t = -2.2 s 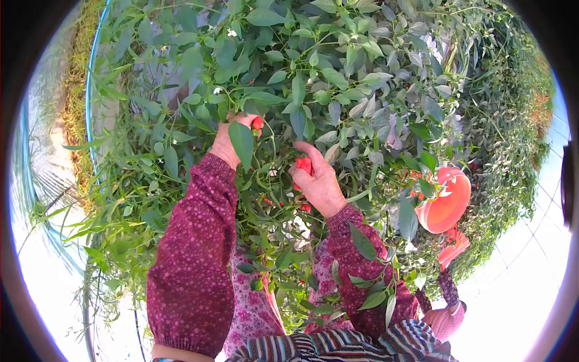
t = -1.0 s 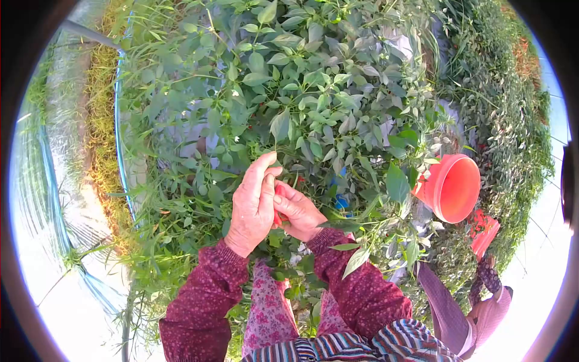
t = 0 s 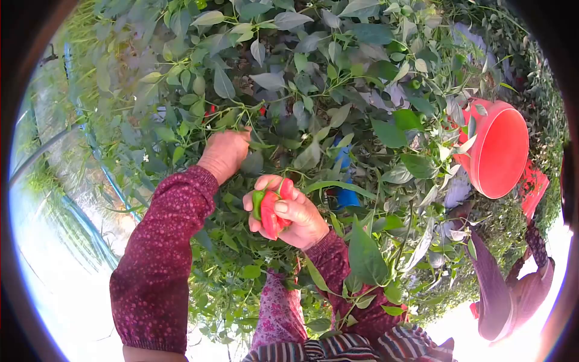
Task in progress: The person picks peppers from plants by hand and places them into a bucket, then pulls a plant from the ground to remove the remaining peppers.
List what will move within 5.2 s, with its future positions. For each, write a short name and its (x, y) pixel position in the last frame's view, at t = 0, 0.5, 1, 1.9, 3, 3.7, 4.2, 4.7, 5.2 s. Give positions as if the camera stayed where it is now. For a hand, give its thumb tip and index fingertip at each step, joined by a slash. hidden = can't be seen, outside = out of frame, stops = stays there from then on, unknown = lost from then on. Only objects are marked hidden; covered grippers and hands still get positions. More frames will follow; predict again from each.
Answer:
handful of red peppers: (273, 208) (274, 196) (272, 192) (256, 193) (249, 196) (243, 198) (240, 199) (234, 201) (233, 200)
left hand: (238, 150)/(245, 139) (203, 181)/(216, 162) (205, 184)/(217, 167) (196, 200)/(197, 183) (203, 215)/(207, 201) (210, 218)/(212, 215) (196, 201)/(213, 198) (248, 134)/(259, 135) (310, 133)/(304, 119)
right hand: (280, 204)/(256, 183) (268, 186)/(262, 174) (263, 181)/(274, 167) (239, 196)/(241, 177) (239, 205)/(234, 184) (242, 206)/(238, 182) (240, 210)/(235, 188) stops

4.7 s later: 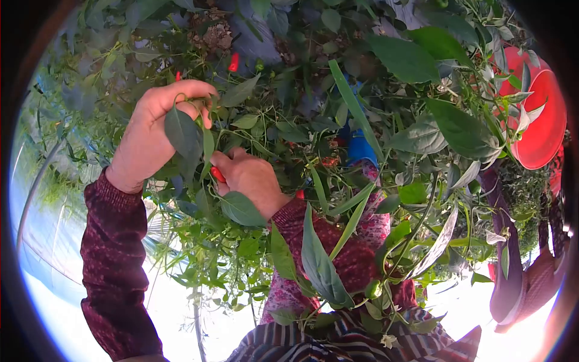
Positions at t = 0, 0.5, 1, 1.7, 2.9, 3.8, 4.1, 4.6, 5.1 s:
handful of red peppers: (217, 174) (214, 174) (214, 174) (214, 175) hidden (243, 157) (248, 150) (232, 144) (233, 150)
handful of dark green peppers: hidden (265, 87) (278, 98) hidden hidden (189, 121) (206, 123) (180, 124) hidden
left hand: (196, 100)/(214, 97) (297, 76)/(290, 59) (291, 119)/(286, 112) (332, 169)/(334, 156) (209, 112)/(204, 108) (199, 127)/(200, 121) (218, 127)/(220, 122) (198, 118)/(195, 116) (215, 136)/(205, 130)
right hand: (223, 183)/(213, 158) (223, 184)/(213, 156) (223, 187)/(220, 167) (219, 186)/(218, 167) (244, 183)/(236, 148) (249, 168)/(240, 128) (252, 162)/(242, 126) (235, 154)/(217, 92) (223, 169)/(217, 138)

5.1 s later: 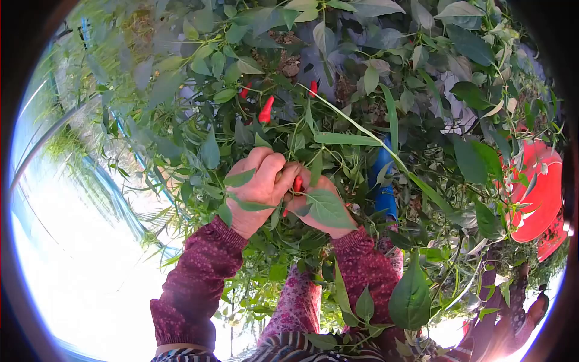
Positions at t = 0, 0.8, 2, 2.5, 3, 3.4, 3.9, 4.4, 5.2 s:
handful of red peppers: (298, 184) (287, 195) (288, 193) (291, 193) (291, 193) (290, 193) stops
left hand: (293, 169)/(288, 162) (241, 113)/(235, 111) (263, 108)/(257, 102) (255, 102)/(260, 106) (251, 103)/(253, 103) (248, 101)/(251, 102) (243, 103)/(243, 106) (243, 107)/(242, 104) (233, 91)/(221, 90)
right hand: (284, 198)/(285, 168) (282, 206)/(286, 189) (286, 201)/(282, 179) (285, 203)/(281, 180) (284, 201)/(282, 179) (279, 204)/(280, 180) (280, 204)/(281, 180) (280, 203)/(281, 183) (281, 204)/(277, 181)

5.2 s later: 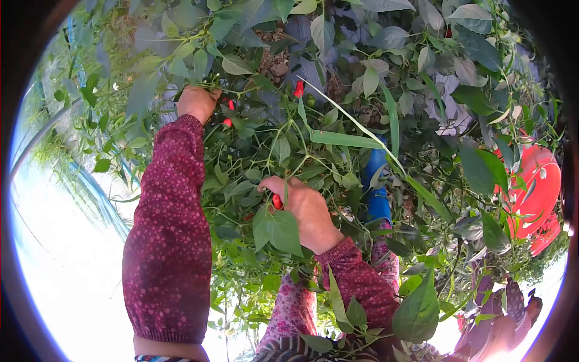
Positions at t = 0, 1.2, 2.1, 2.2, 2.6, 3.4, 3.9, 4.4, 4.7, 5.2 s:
handful of red peppers: (277, 202) (293, 194) hidden hidden hidden hidden hidden hidden hidden hidden
left hand: (219, 92)/(206, 91) (199, 119)/(189, 103) (543, 232)/(543, 220) (542, 209)/(545, 193) (478, 194)/(487, 176) (426, 181)/(434, 127) (357, 151)/(356, 87) (288, 220)/(294, 193) (248, 215)/(259, 190) (239, 204)/(238, 189)
right hand: (272, 214)/(267, 189) (287, 217)/(302, 162) (516, 243)/(509, 231) (509, 237)/(503, 228) (508, 208)/(507, 200) (550, 116)/(544, 108) (451, 120)/(438, 88) (413, 215)/(403, 163) (428, 238)/(415, 206) (434, 231)/(425, 205)

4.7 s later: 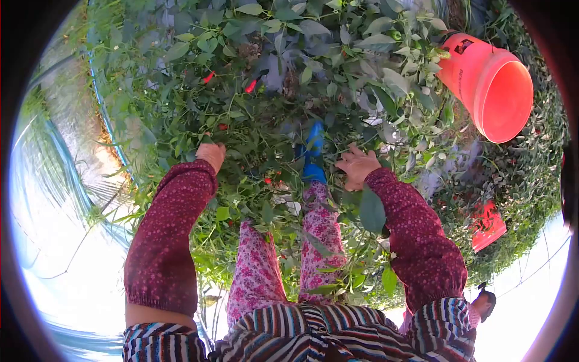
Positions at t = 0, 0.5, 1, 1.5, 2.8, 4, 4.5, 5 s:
leafy pepper plant: hidden hidden hidden (222, 88) (219, 117) (206, 94) (207, 103) (209, 98)
left hand: (210, 160)/(221, 143) (205, 150)/(206, 139) (202, 155)/(208, 147) (180, 42)/(179, 36) (121, 73)/(126, 68) (194, 94)/(194, 93) (197, 76)/(199, 77) (175, 65)/(175, 64)
right hand: (348, 188)/(338, 163) (354, 184)/(347, 164) (353, 175)/(349, 162) (335, 156)/(333, 142) (218, 132)/(215, 127) (210, 133)/(203, 124) (208, 131)/(198, 124) (202, 127)/(194, 121)

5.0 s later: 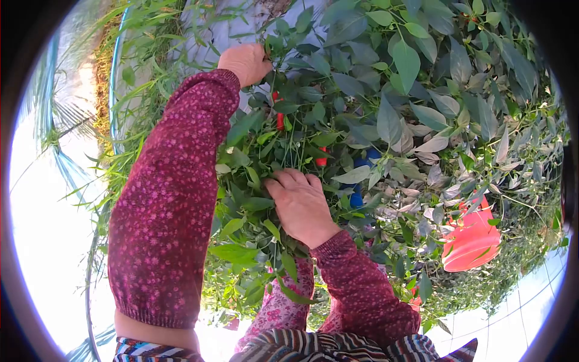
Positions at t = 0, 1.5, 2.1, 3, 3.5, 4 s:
handful of green and dark red peppers: hidden (247, 115) (240, 110) (211, 136) (263, 79) (290, 62)
leafy pepper plant: (289, 149) (270, 170) (271, 170) (271, 175) (269, 176) (323, 166)
left hand: (266, 64)/(261, 58) (198, 121)/(199, 112) (258, 108)/(256, 113) (226, 147)/(225, 139) (288, 98)/(282, 97) (328, 77)/(325, 62)
right hand: (282, 201)/(272, 182) (292, 175)/(283, 162) (294, 177)/(281, 163) (292, 185)/(282, 166) (283, 189)/(277, 162) (328, 154)/(362, 115)

